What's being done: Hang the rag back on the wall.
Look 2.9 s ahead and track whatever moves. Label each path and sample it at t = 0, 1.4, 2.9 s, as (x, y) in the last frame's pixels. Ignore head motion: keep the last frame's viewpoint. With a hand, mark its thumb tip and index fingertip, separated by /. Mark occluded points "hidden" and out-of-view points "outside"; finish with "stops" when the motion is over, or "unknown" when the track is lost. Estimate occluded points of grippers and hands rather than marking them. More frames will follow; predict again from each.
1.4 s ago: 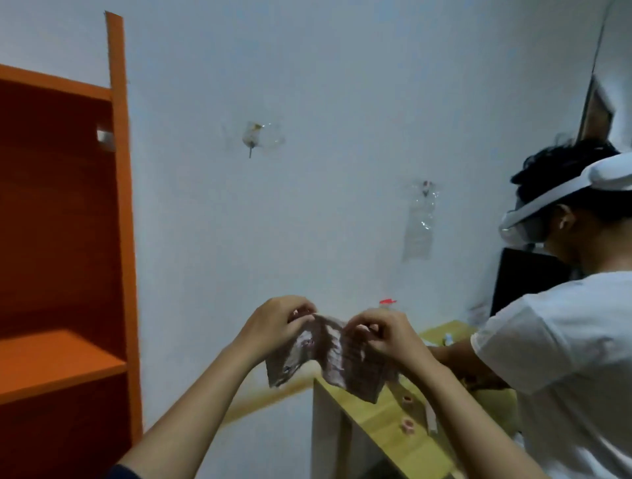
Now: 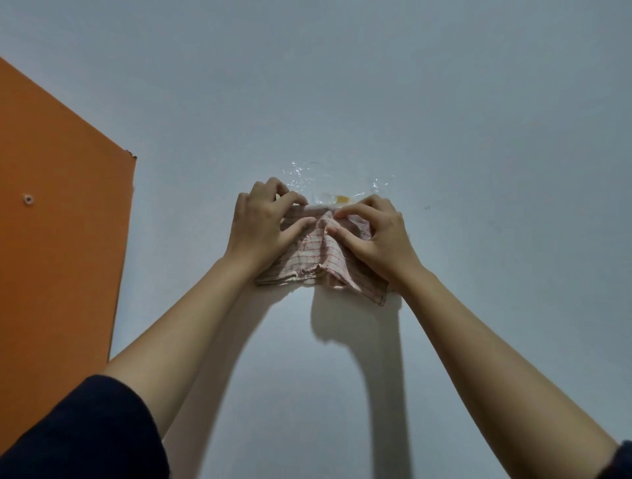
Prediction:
pink checked rag: (324, 251) (333, 268) (329, 276)
left hand: (313, 219)/(302, 205) (336, 265)/(316, 222) (303, 294)/(304, 276)
right hand: (327, 227)/(333, 219) (331, 234)/(326, 222) (359, 289)/(359, 268)

